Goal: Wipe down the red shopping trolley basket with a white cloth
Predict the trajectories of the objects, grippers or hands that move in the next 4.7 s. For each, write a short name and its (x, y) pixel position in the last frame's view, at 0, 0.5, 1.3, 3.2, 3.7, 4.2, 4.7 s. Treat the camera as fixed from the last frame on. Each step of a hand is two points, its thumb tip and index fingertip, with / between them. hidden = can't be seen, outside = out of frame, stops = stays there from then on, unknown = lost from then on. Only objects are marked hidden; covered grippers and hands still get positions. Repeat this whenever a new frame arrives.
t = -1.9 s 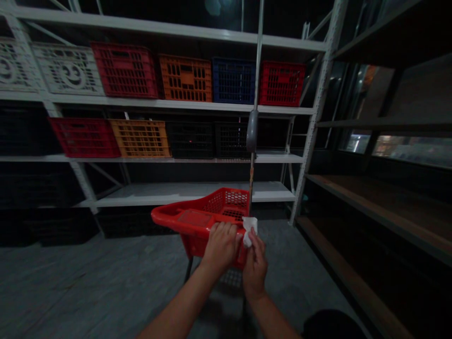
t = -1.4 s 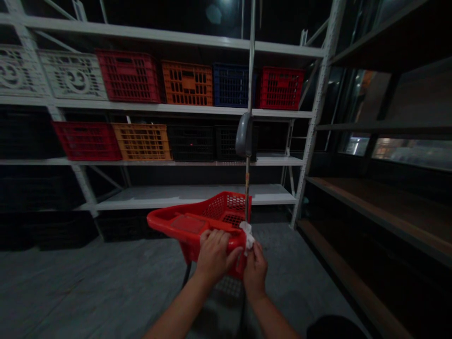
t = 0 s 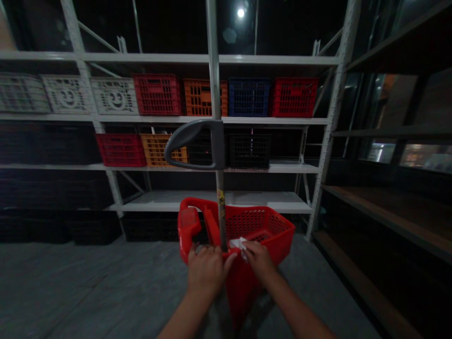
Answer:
white cloth: (239, 246) (227, 244) (205, 247) (207, 220) (209, 244) (246, 245) (229, 244)
left hand: (231, 253)/(223, 254) (217, 245)/(210, 251) (201, 251)/(194, 256) (200, 249)/(191, 255) (200, 237)/(194, 234) (201, 233)/(192, 231) (201, 233)/(192, 231)
right hand: (248, 248)/(239, 245) (233, 250)/(224, 247) (209, 244)/(199, 246) (208, 222)/(204, 224) (216, 246)/(211, 246) (253, 248)/(245, 247) (233, 248)/(224, 246)

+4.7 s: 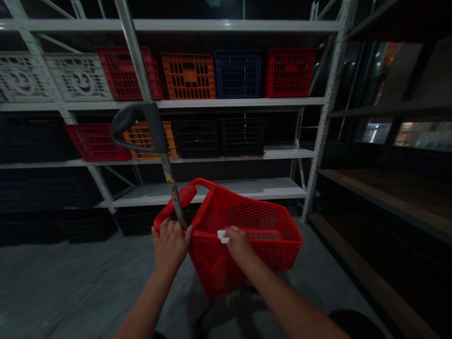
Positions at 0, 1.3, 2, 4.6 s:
white cloth: (223, 236) (297, 239) (222, 236) hidden
right hand: (228, 240)/(218, 239) (299, 247)/(290, 237) (231, 244)/(220, 240) (245, 212)/(245, 211)

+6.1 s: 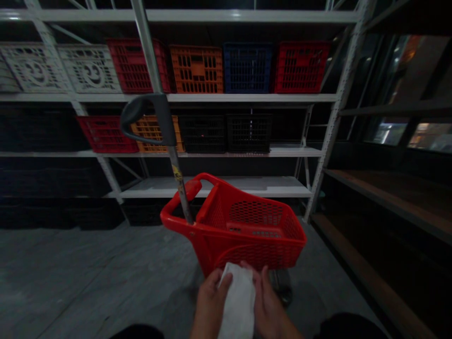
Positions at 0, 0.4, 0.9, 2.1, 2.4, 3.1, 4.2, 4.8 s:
white cloth: (237, 299) (254, 249) (264, 207) (209, 226) (255, 214) (228, 234) (238, 230) (231, 227)
left hand: (232, 274)/(230, 285) (206, 248)/(203, 246) (190, 217)/(186, 221) (191, 215)/(188, 219) (191, 215)/(188, 219) (191, 216)/(188, 219) (188, 213)/(184, 215) (188, 210)/(185, 213)
right hand: (258, 272)/(243, 269) (255, 249)/(250, 243) (265, 217)/(261, 204) (211, 229)/(205, 230) (252, 221)/(248, 215) (228, 235)/(225, 233) (238, 234)/(233, 236) (231, 230)/(229, 235)

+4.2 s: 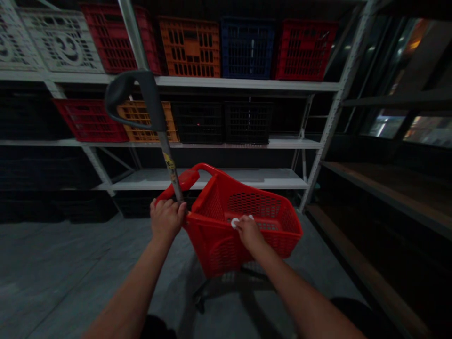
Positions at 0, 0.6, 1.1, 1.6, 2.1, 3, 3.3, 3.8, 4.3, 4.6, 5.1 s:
red shopping trolley: (234, 222) (235, 222) (232, 222) (225, 221) (224, 220) (225, 218) (225, 219) (223, 219) (216, 223) (215, 225) (218, 228)
white cloth: (238, 222) (231, 220) (283, 235) (252, 238) (277, 237) (277, 232) (260, 256) (274, 236) (267, 237) (253, 258) (277, 238)
left hand: (186, 205)/(182, 208) (186, 203)/(182, 205) (181, 205)/(175, 196) (237, 228)/(234, 230) (225, 226)/(224, 230) (220, 227)/(220, 233) (218, 227)/(217, 232) (215, 226)/(216, 229) (259, 259)/(249, 263) (250, 262)/(244, 267) (246, 276)/(239, 282)
right hand: (238, 226)/(234, 228) (231, 223)/(229, 227) (282, 238)/(277, 240) (253, 240)/(249, 245) (276, 243)/(271, 245) (278, 237)/(272, 235) (263, 259)/(257, 260) (275, 231)/(271, 231) (269, 238)/(264, 236) (259, 254)/(254, 253) (279, 237)/(278, 237)

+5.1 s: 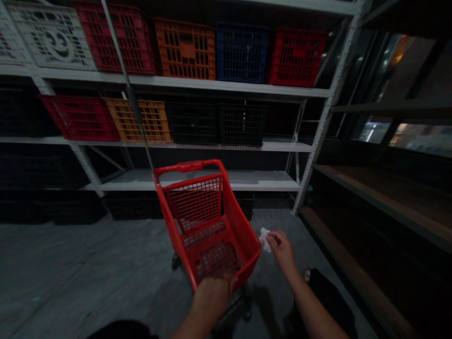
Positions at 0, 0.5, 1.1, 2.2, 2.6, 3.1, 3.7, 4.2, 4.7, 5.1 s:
white cloth: (266, 239) (251, 239) (241, 228) (233, 234) (233, 250) (231, 240) (237, 214) (217, 235) (217, 232) (252, 199)
left hand: (233, 278)/(226, 284) (224, 283)/(215, 292) (210, 286)/(200, 294) (235, 274)/(225, 280) (234, 277)/(225, 281) (225, 275)/(216, 281) (206, 292)/(197, 297) (208, 252)/(205, 252) (202, 249)/(199, 254) (200, 249)/(197, 251)
right hand: (267, 238)/(266, 238) (254, 238)/(252, 239) (244, 228)/(237, 226) (232, 238)/(228, 239) (235, 256)/(227, 253) (235, 248)/(225, 245) (237, 223)/(229, 222) (220, 242)/(209, 240) (218, 237)/(209, 235) (248, 206)/(240, 204)

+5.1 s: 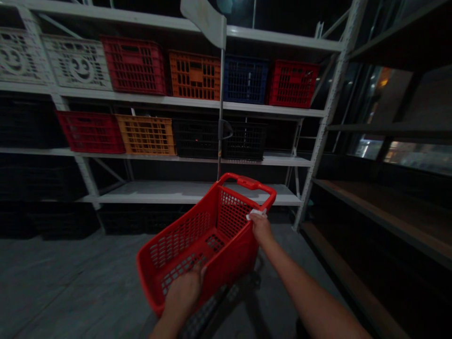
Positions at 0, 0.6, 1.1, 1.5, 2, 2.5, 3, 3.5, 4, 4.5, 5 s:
red shopping trolley: (208, 245) (203, 245) (201, 248) (198, 247) (197, 241) (196, 244) (191, 248) stops
white cloth: (255, 215) (266, 212) (261, 226) (251, 232) (253, 221) (260, 224) (257, 214) (258, 215) (259, 216) (242, 244) (269, 228)
left hand: (202, 270)/(198, 272) (185, 268)/(179, 273) (179, 267)/(174, 273) (173, 261)/(167, 268) (247, 222)/(240, 227) (243, 232)/(233, 235) (233, 241)/(225, 243) (232, 241)/(224, 245) (234, 239)/(226, 244) stops
right hand: (251, 222)/(243, 220) (266, 218)/(262, 212) (266, 227)/(262, 227) (260, 236)/(254, 233) (259, 225)/(254, 221) (268, 221)/(262, 218) (260, 210)/(258, 213) (258, 211)/(261, 215) (263, 212)/(263, 215) (249, 253)/(241, 250) (273, 234)/(270, 231)

